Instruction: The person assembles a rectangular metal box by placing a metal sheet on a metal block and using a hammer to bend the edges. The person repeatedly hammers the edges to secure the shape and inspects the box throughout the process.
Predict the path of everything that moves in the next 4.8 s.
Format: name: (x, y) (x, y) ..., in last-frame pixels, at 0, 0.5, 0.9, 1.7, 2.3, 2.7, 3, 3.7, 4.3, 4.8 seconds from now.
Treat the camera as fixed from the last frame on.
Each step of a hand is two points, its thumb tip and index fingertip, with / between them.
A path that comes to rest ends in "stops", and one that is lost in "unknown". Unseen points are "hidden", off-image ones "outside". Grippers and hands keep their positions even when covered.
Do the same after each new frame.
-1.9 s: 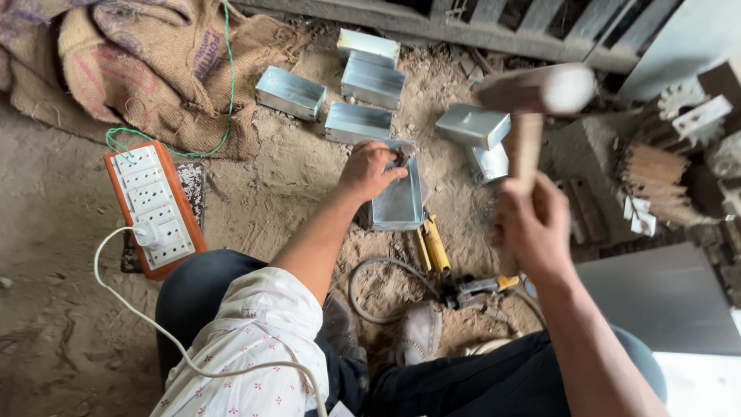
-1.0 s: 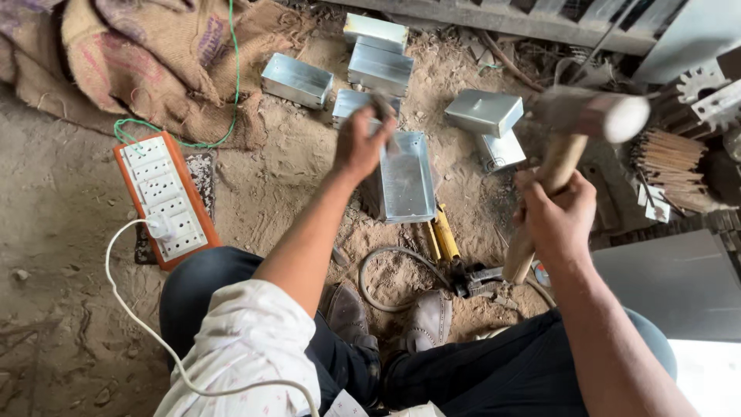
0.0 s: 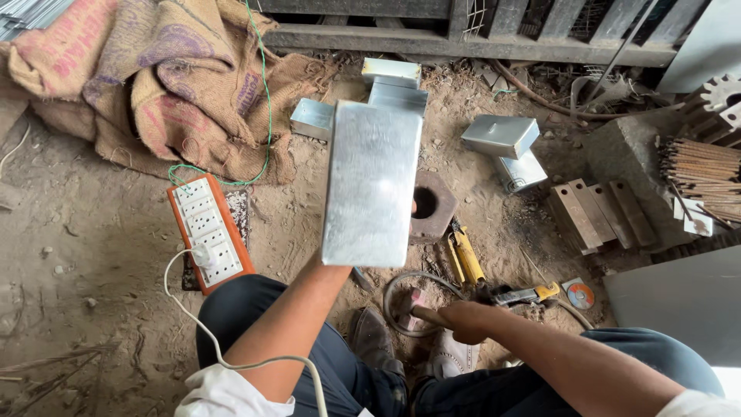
open rectangular sheet-metal box: (372, 183) (414, 202) (418, 209) (423, 203) (422, 203) (447, 198) (450, 195) (456, 210) (421, 223) (414, 226)
hammer with wooden handle: (431, 315) (457, 316) stops
flat steel chisel: hidden hidden hidden hidden hidden (405, 197) (378, 185) (342, 217) hidden hidden
left hand: (368, 207)/(392, 175) (407, 210)/(432, 185) (414, 211)/(437, 187) (417, 209)/(435, 185) (426, 209)/(431, 187) (421, 199)/(413, 186) (397, 179)/(388, 195) (361, 207)/(358, 213) (380, 211)/(379, 209) (383, 206)/(376, 212)
right hand: (450, 336)/(429, 315) (414, 289)/(401, 229) (433, 272)/(434, 201) (400, 349)/(381, 276) (485, 204)/(489, 172) (465, 225)/(468, 185) (475, 223)/(471, 178) (488, 221)/(486, 187) (455, 244)/(463, 199) (446, 250)/(456, 205)

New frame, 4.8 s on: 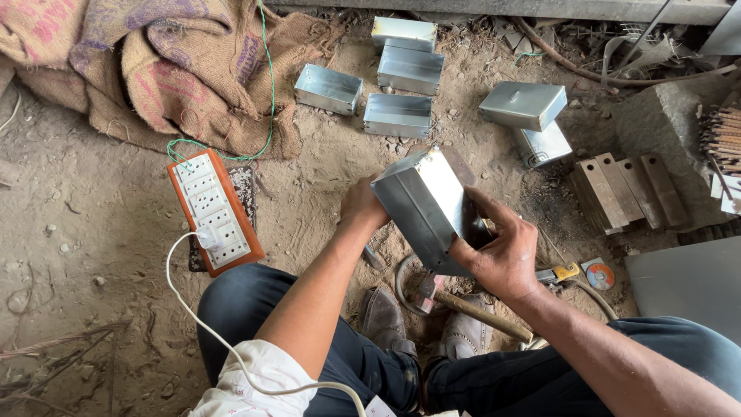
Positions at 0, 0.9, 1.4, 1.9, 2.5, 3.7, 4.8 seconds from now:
open rectangular sheet-metal box: (426, 211) (480, 178) (474, 182) (449, 169) (450, 174) (443, 182) (440, 178)
flat steel chisel: hidden (402, 190) (404, 194) (388, 184) (388, 183) (364, 187) (384, 172)
left hand: (393, 186)/(385, 192) (437, 189)/(418, 193) (434, 196)/(425, 184) (415, 175)/(415, 170) (415, 179)/(411, 177) (370, 159)/(363, 149) (384, 161)/(381, 151)
right hand: (460, 236)/(472, 187) (510, 201)/(501, 166) (507, 206)/(494, 168) (478, 195)/(472, 190) (472, 228)/(461, 210) (470, 211)/(471, 203) (451, 224)/(477, 180)

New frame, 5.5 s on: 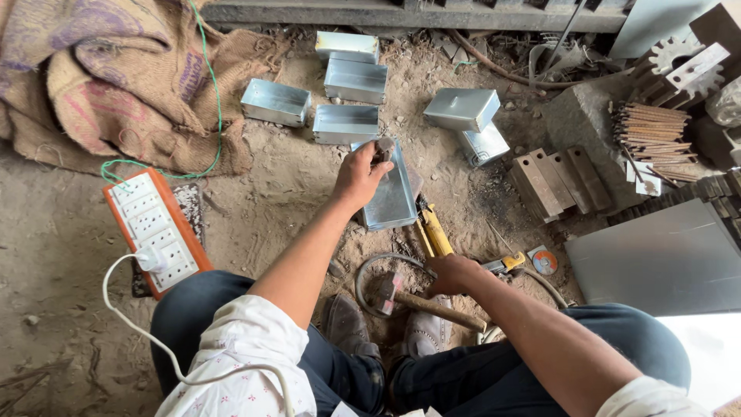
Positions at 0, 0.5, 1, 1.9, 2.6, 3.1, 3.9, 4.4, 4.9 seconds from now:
hammer with wooden handle: (424, 305) (424, 306) (420, 302) (426, 267) (425, 267) (506, 229) (545, 203) (526, 205) (526, 202)
right hand: (425, 299)/(426, 267) (446, 342)/(433, 299) (442, 332)/(430, 301) (435, 280)/(448, 277) (445, 278)/(454, 273) (526, 262)/(529, 263) (529, 228)/(531, 235) (522, 228)/(521, 236) (522, 225)/(521, 232)

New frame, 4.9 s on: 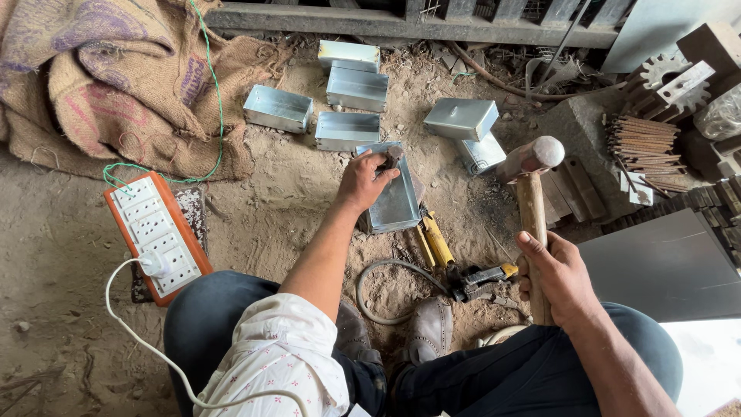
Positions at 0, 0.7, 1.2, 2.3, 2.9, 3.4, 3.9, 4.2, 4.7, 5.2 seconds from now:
hammer with wooden handle: (530, 211) (531, 213) (530, 212) hidden (516, 139) (512, 166) (516, 167) (527, 165) (507, 150) (488, 136)
right hand: (523, 233)/(520, 240) (523, 233)/(520, 242) (523, 233)/(520, 241) (570, 210)/(564, 215) (497, 182)/(501, 198) (494, 203)/(498, 214) (500, 204)/(499, 213) (511, 200)/(509, 212) (549, 168)/(535, 185) (474, 184)/(475, 205)

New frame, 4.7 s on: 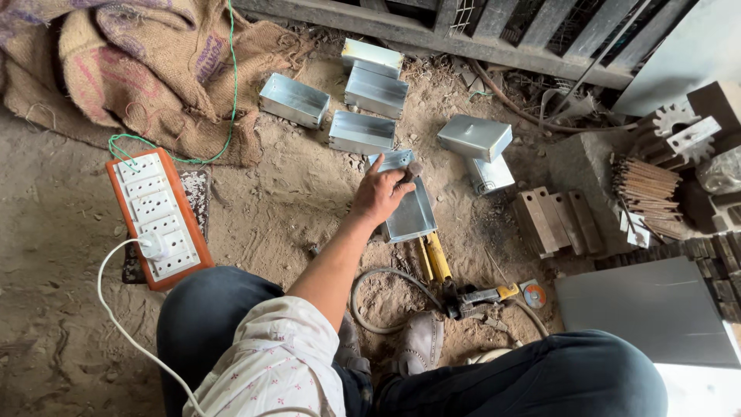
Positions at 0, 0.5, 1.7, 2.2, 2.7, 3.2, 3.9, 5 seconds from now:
hammer with wooden handle: (533, 174) (513, 158) (683, 239) (448, 184) (550, 154) (544, 138) (485, 188) (408, 318)
flat steel chisel: (406, 177) (410, 170) (403, 175) (397, 175) (398, 169) (397, 173) (378, 135) (336, 297)
left hand: (414, 185)/(411, 178) (412, 176)/(406, 172) (409, 182)/(403, 180) (410, 178)/(404, 173) (406, 176)/(402, 173) (404, 180)/(402, 175) (388, 130)/(385, 128) (362, 254)/(366, 240)
right hand: (575, 197)/(557, 212) (494, 203)/(492, 224) (607, 175)/(590, 192) (448, 222)/(457, 237) (521, 191)/(520, 205) (507, 176)/(492, 207) (485, 221)/(486, 237) (426, 319)/(431, 313)

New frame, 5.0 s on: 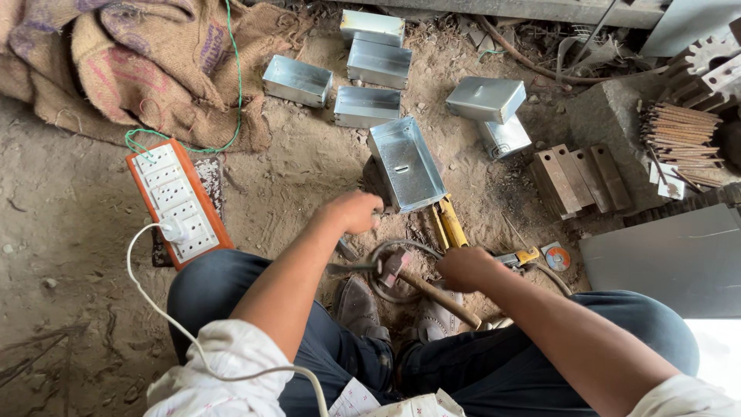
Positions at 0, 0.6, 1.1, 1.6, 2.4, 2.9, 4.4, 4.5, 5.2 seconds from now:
open rectangular sheet-metal box: (406, 164) (406, 175) (403, 162) (445, 131) (436, 138) (435, 142) (428, 165) (427, 155) (425, 154)
left hand: (376, 226)/(380, 213) (389, 187)/(362, 204) (377, 184)/(374, 198) (401, 162)/(396, 165) (399, 150)/(395, 136) (405, 154)/(396, 140) (367, 129)/(353, 110) (387, 143)/(360, 110) (385, 148)/(380, 137)
right hand: (445, 287)/(450, 281) (411, 257)/(410, 210) (449, 176)/(460, 165) (451, 183)/(441, 155) (448, 191)/(434, 162) (453, 194)/(434, 164) (431, 212)/(469, 135) (434, 210)/(473, 129) (437, 206)/(473, 128)

